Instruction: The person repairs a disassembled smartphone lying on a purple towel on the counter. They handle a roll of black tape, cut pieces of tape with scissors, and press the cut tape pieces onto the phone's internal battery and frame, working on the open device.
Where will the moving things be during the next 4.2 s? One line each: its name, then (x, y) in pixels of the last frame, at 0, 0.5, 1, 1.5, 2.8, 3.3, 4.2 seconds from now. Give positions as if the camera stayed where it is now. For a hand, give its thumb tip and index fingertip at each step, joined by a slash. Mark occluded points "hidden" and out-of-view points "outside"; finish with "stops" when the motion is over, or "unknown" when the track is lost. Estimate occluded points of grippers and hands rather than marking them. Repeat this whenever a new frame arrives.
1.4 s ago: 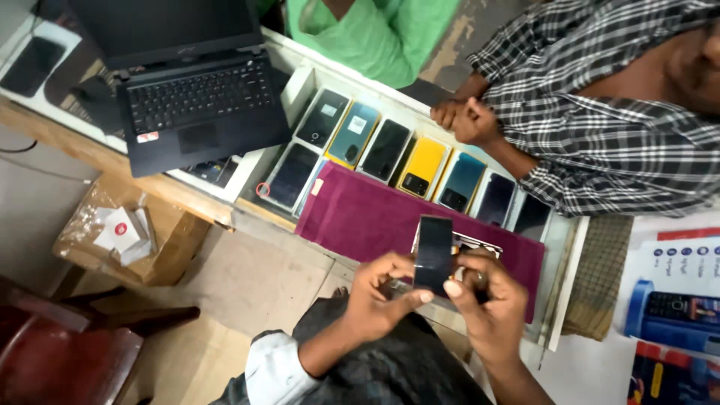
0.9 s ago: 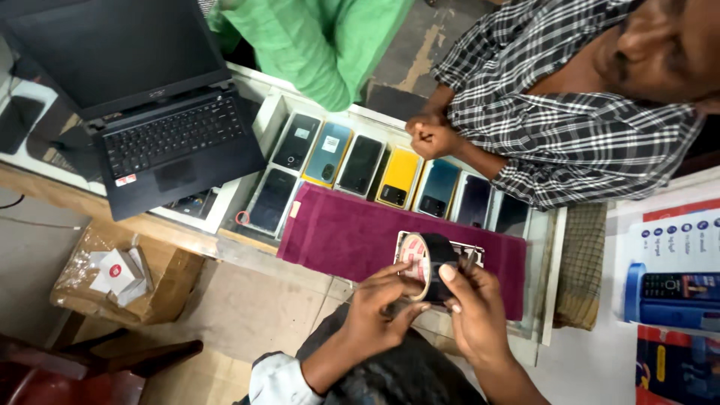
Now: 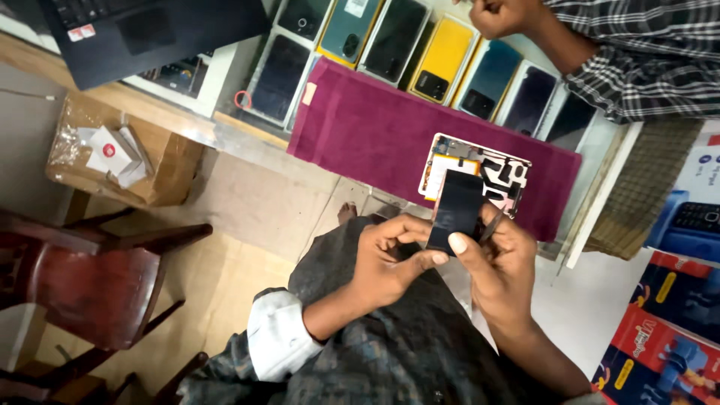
roll of black tape: (456, 213) (439, 210) (431, 200) (425, 204) (405, 233) (429, 224) (500, 292)
thin metal tweezers: (492, 227) (470, 217) (476, 196) hidden hidden hidden (591, 391)
left hand: (444, 256)/(439, 237) (423, 244)/(430, 214) (424, 243)/(422, 189) (412, 210)/(424, 185) (364, 229)/(360, 217) (423, 267)/(421, 247) (519, 327)/(510, 324)
right hand: (456, 234)/(451, 212) (446, 231)/(437, 203) (450, 205)/(442, 189) (436, 224)/(442, 192) (426, 240)/(421, 221) (474, 250)/(490, 243) (563, 328)/(567, 320)

